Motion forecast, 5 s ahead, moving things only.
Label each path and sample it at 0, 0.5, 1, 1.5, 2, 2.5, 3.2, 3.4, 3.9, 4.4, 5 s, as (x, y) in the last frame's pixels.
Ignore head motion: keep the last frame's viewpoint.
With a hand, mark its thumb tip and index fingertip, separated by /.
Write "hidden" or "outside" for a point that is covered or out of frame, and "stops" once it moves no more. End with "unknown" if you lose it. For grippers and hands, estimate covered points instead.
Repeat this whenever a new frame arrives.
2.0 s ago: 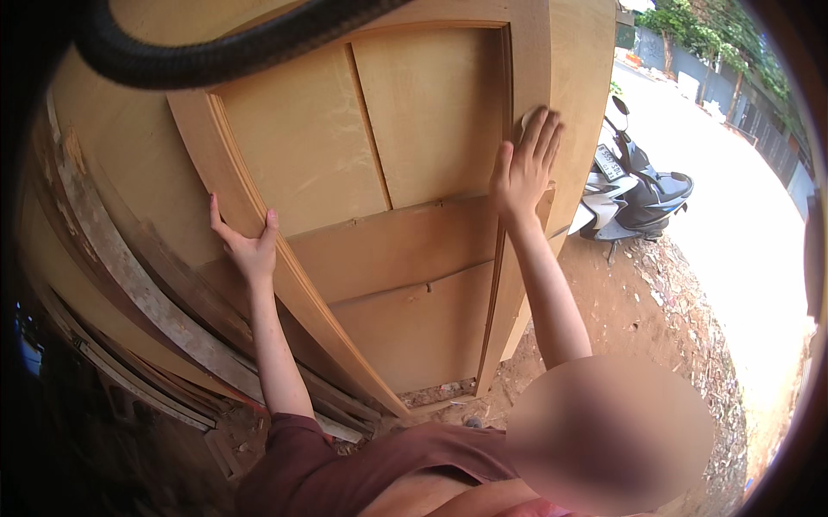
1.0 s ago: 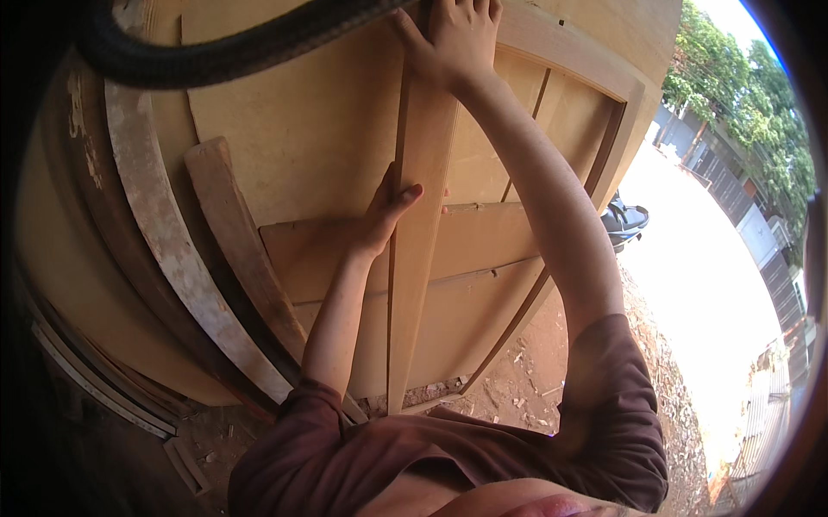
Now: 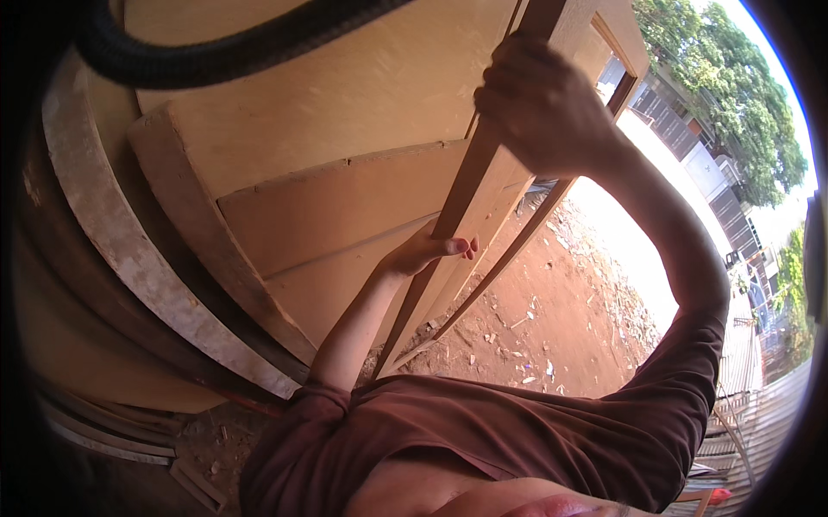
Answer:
wooden door frame: (475, 207) (501, 254) (508, 280) (530, 260) (568, 258) (562, 274) (546, 276) (548, 278) (541, 287) (507, 270) (521, 232)
piece of sandpaper: (498, 71) (533, 101) (564, 132) (591, 164) (672, 135) (684, 150) (664, 140) (670, 145) (668, 149) (519, 217) (601, 152)
left hand: (468, 245)/(482, 224) (505, 286)/(506, 266) (515, 308)/(518, 283) (529, 293)/(532, 270) (549, 297)/(553, 279) (537, 313)/(543, 284) (519, 313)/(527, 280) (522, 316)/(530, 278) (510, 322)/(509, 263) (473, 309)/(485, 273) (494, 273)/(497, 239)
right hand: (489, 115)/(504, 111) (515, 231)/(519, 215) (508, 281)/(527, 249) (531, 240)/(569, 219) (625, 185)/(646, 188) (631, 208)/(646, 205) (608, 213)/(625, 195) (613, 218)/(630, 199) (599, 238)/(624, 212) (519, 207)/(536, 188) (539, 135)/(555, 131)

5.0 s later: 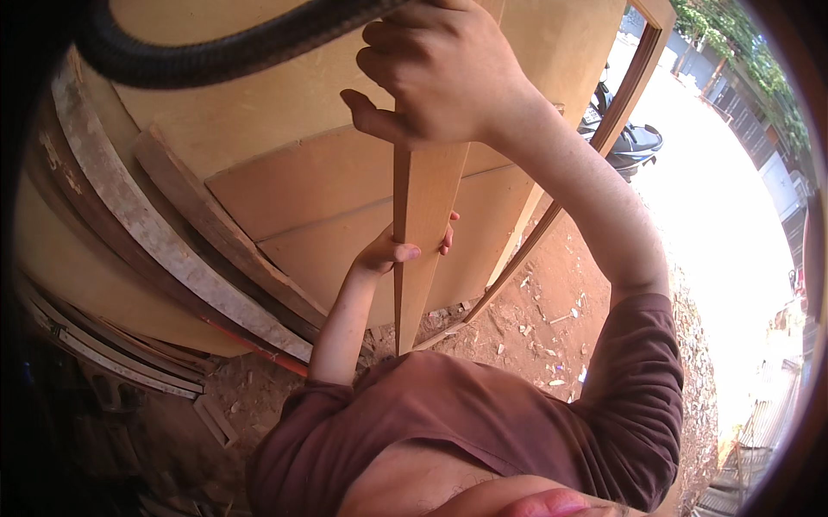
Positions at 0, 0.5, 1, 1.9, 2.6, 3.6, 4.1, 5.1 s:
wooden door frame: (424, 207) (484, 218) (469, 210) (496, 201) (517, 206) (475, 183) (419, 164) (386, 184)
piece of sandpaper: (400, 85) (515, 11) (776, 197) (672, 484) (702, 440) (658, 252) (455, 2) (348, 130)
left hand: (417, 253)/(451, 217) (474, 268)/(492, 243) (450, 263)/(482, 233) (490, 238)/(517, 210) (502, 253)/(531, 220) (482, 227)/(472, 212) (425, 209)/(419, 195) (396, 196)/(391, 181)
right hand: (371, 89)/(410, 78) (486, 98)/(504, 62) (788, 223)/(781, 202) outside/(635, 516) (650, 516)/(661, 505) (663, 247)/(656, 223) (469, 35)/(447, 2) (342, 173)/(348, 154)

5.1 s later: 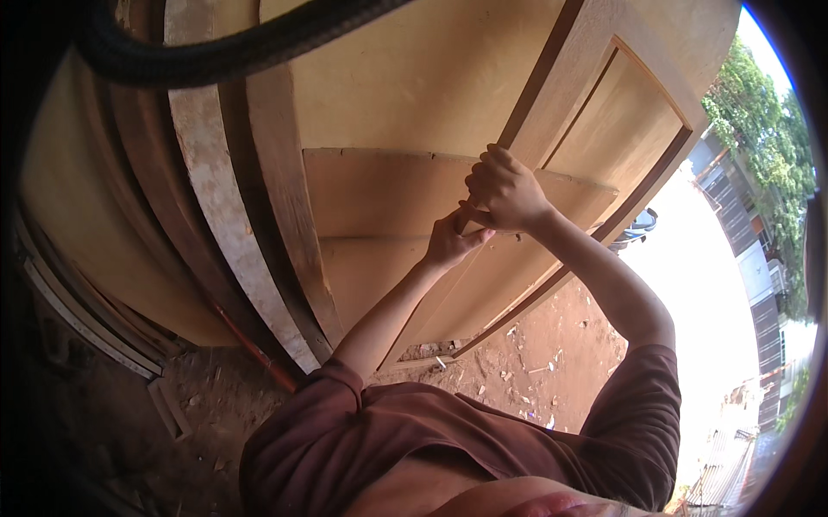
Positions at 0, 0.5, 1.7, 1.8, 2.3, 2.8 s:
wooden door frame: (481, 217) (472, 189) (455, 185) (456, 178) (517, 144) (517, 141)
piece of sandpaper: (492, 162) (568, 65) (651, 70) (651, 68) (655, 71) hidden
left hand: (492, 231)/(483, 215) (479, 223)/(467, 212) (464, 222)/(441, 209) (465, 215)/(433, 197) outside (634, 3)/outside
right hand: (471, 198)/(484, 183) (544, 42)/(553, 24) (663, 46)/(653, 59) (662, 46)/(655, 61) (669, 53)/(663, 65) (695, 90)/(687, 92)

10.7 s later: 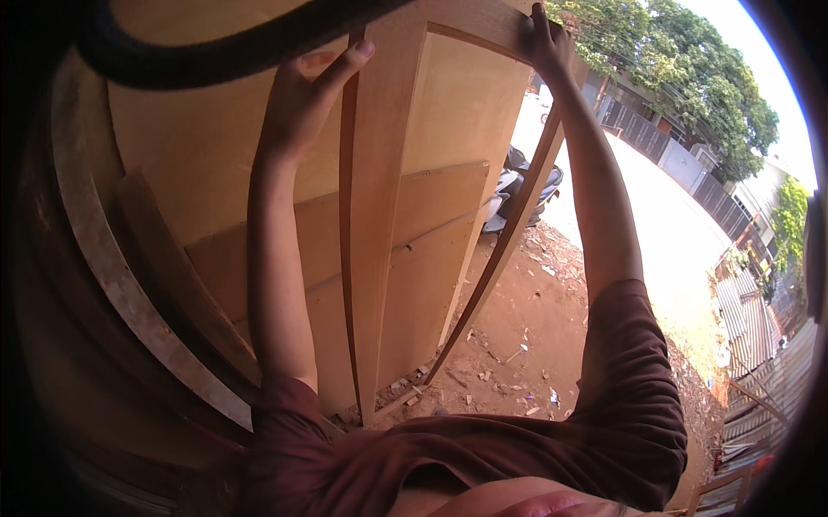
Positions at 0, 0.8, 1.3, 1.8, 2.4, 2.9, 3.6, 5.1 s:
wooden door frame: (370, 213) (367, 221) (354, 220) (367, 203) (344, 174) (331, 180) stops
piece of sandpaper: (533, 31) outside (494, 13) (518, 29) (540, 46) (545, 68) (483, 265) (521, 37)
left hand: (386, 57)/(344, 36) (380, 156)/(407, 161) (368, 155)/(394, 157) (365, 157)/(393, 162) (331, 152)/(361, 157) (317, 147)/(348, 152) (305, 149)/(342, 151) (311, 152)/(346, 153)
right hand: (533, 7)/(528, 32) outside outside outside (535, 36)/(535, 50) (548, 43)/(532, 52) (490, 254)/(475, 258) (528, 23)/(517, 25)

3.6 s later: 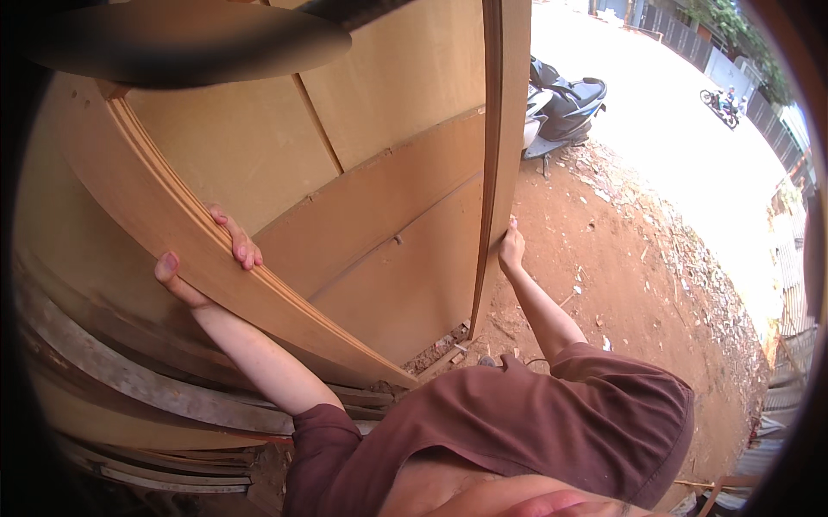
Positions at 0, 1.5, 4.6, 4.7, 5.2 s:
wooden door frame: (211, 265) (217, 262) (351, 309) (346, 317) (312, 310)
piece of sandpaper: (508, 229) outside hidden (311, 315) hidden
left hand: (166, 256)/(221, 211) (177, 249)/(232, 205) (302, 261)/(335, 257) (299, 262)/(332, 259) (288, 283)/(324, 281)
right hand: (515, 216)/(500, 219) outside (252, 279)/(238, 274) (328, 335)/(313, 330) (572, 378)/(574, 382)

